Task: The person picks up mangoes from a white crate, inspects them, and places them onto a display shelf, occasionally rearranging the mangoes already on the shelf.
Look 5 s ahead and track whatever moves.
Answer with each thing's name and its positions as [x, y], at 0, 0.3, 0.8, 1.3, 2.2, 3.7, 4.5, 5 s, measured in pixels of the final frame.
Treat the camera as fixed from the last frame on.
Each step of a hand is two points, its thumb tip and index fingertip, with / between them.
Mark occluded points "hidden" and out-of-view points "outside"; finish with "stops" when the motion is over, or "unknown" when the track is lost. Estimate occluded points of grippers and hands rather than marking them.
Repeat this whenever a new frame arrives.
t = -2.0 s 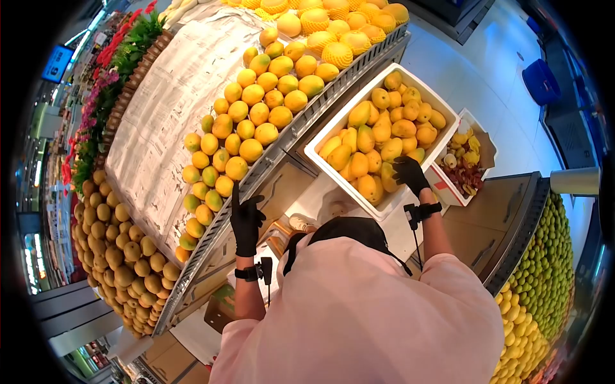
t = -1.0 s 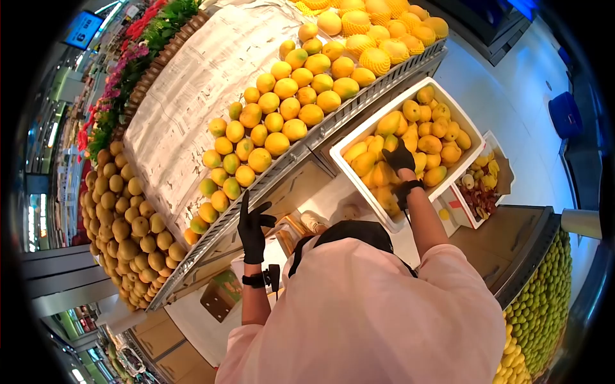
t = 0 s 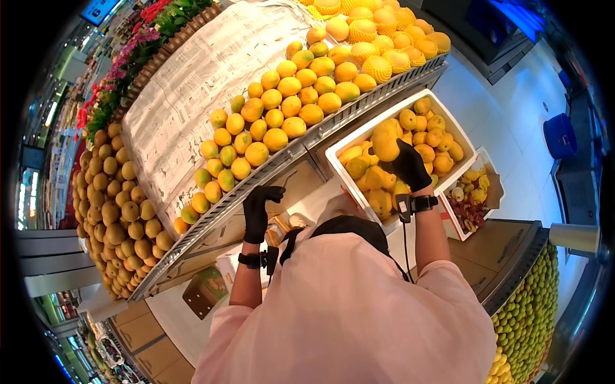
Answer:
yellow-green mango: [385, 140] [366, 146] [308, 156] [286, 167] [250, 182] [168, 196] [191, 185] [193, 187]
left hand: [266, 190]/[278, 193] [290, 184]/[290, 173] [309, 179]/[299, 156] [295, 191]/[291, 174] [252, 203]/[242, 170] [172, 201]/[163, 188] [193, 194]/[189, 177] [193, 195]/[191, 178]
right hand: [388, 153]/[382, 141] [375, 152]/[361, 138] [311, 164]/[312, 144] [304, 175]/[300, 154] [257, 191]/[253, 164] [211, 178]/[211, 171] [231, 175]/[232, 170] [230, 175]/[231, 170]

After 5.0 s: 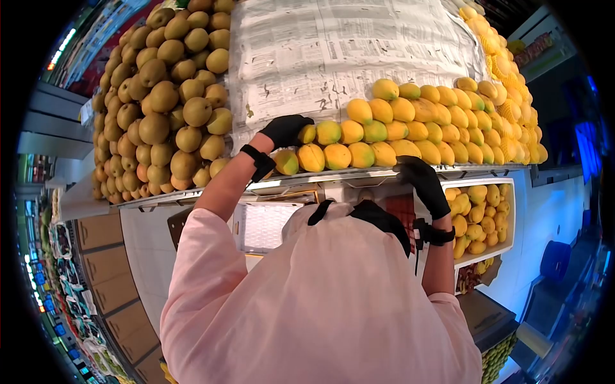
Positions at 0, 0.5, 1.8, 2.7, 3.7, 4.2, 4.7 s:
left hand: [302, 142]/[311, 122] [302, 122]/[311, 102] [407, 174]/[413, 164] [445, 201]/[448, 196] [452, 217]/[454, 211] [445, 220]/[447, 213] [443, 220]/[446, 213]
right hand: [404, 168]/[399, 160] [423, 188]/[422, 186] [448, 239]/[446, 240] [462, 258]/[460, 258] [460, 234]/[465, 229] [455, 223]/[463, 219] [464, 222]/[469, 216]

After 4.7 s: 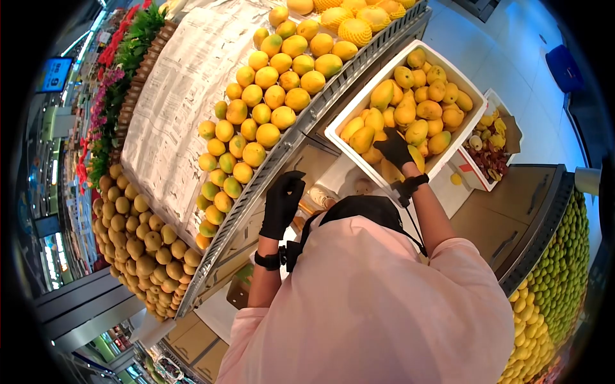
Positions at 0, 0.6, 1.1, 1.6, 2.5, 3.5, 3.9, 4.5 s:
orange-yellow mango: [382, 137] [403, 128] [380, 133] [334, 141] [317, 152] [333, 171] [288, 184] [192, 209]
left hand: [301, 185]/[300, 176] [311, 171]/[312, 162] [309, 168]/[310, 160] [329, 157]/[325, 140] [332, 172]/[326, 156] [351, 181]/[338, 155] [311, 188]/[293, 164] [209, 206]/[193, 196]
right hand: [376, 143]/[382, 129] [395, 150]/[398, 125] [385, 148]/[382, 124] [339, 156]/[340, 124] [387, 156]/[381, 146] [352, 175]/[342, 153] [341, 171]/[330, 158] [312, 164]/[302, 157]

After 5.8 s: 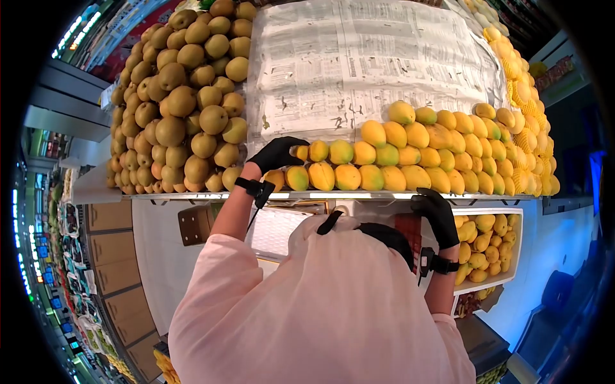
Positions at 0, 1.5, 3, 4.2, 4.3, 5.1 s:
left hand: [300, 163]/[307, 144] [422, 203]/[432, 195] [462, 250]/[463, 250] [452, 247]/[443, 253] [452, 246]/[444, 253] [444, 241]/[439, 246]
right hand: [424, 200]/[419, 192] [457, 252]/[453, 249] [466, 286]/[465, 286] [470, 277]/[468, 276] [473, 279]/[471, 278] [494, 275]/[493, 274]

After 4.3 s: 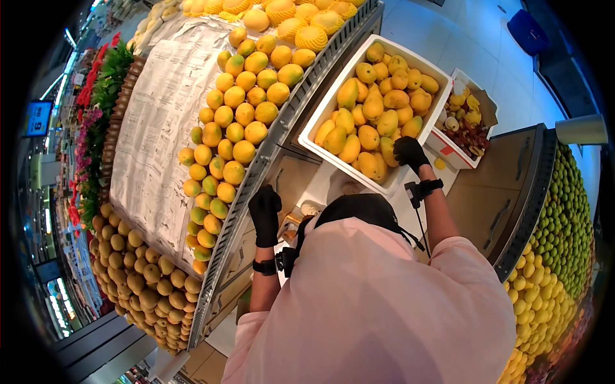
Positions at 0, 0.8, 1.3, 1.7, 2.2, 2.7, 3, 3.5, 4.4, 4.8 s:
plump yellow mango with green tip: [334, 140] [334, 140] [334, 140] [334, 140] [335, 137] [333, 136] [336, 128] [327, 141] [265, 164] [271, 164]
left hand: [269, 189]/[275, 198] [264, 192]/[271, 197] [256, 194]/[268, 199] [256, 199]/[269, 203] [257, 205]/[268, 207] [255, 203]/[267, 206] [253, 196]/[265, 202] [273, 172]/[279, 171] [287, 181]/[281, 167] [282, 181]/[275, 165]
right hand: [395, 145]/[395, 144] [413, 111]/[414, 112] [374, 122]/[375, 127] [337, 136]/[347, 142] [322, 141]/[336, 144] [324, 143]/[338, 137] [339, 135]/[336, 129] [342, 156]/[321, 128] [300, 153]/[288, 146] [294, 164]/[285, 154]

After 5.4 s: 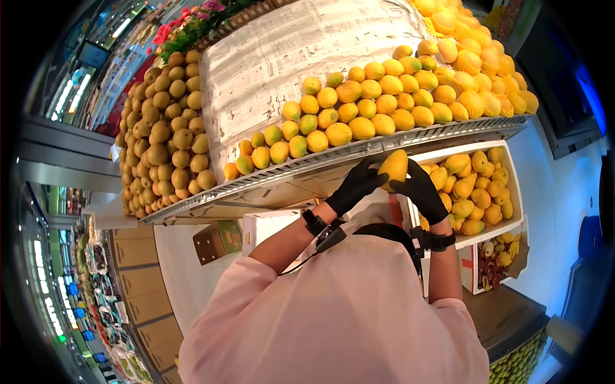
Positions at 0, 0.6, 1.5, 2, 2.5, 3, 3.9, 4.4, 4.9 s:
plump yellow mango with green tip: [393, 169] [362, 169] [301, 132] [273, 126] [256, 116] [220, 140] [230, 151] stops
left hand: [387, 176]/[385, 161] [368, 187]/[365, 157] [305, 148]/[300, 125] [268, 134]/[275, 123] [263, 120]/[258, 109] [229, 146]/[222, 134] [233, 160]/[235, 144] [232, 161]/[234, 143] [227, 139]/[227, 132]
right hand: [392, 184]/[395, 159] [359, 188]/[367, 153] [301, 151]/[311, 119] [280, 137]/[287, 120] [269, 134]/[269, 108] [288, 130]/[289, 113] [302, 137]/[304, 122] [308, 141]/[310, 125] [323, 145]/[328, 129]

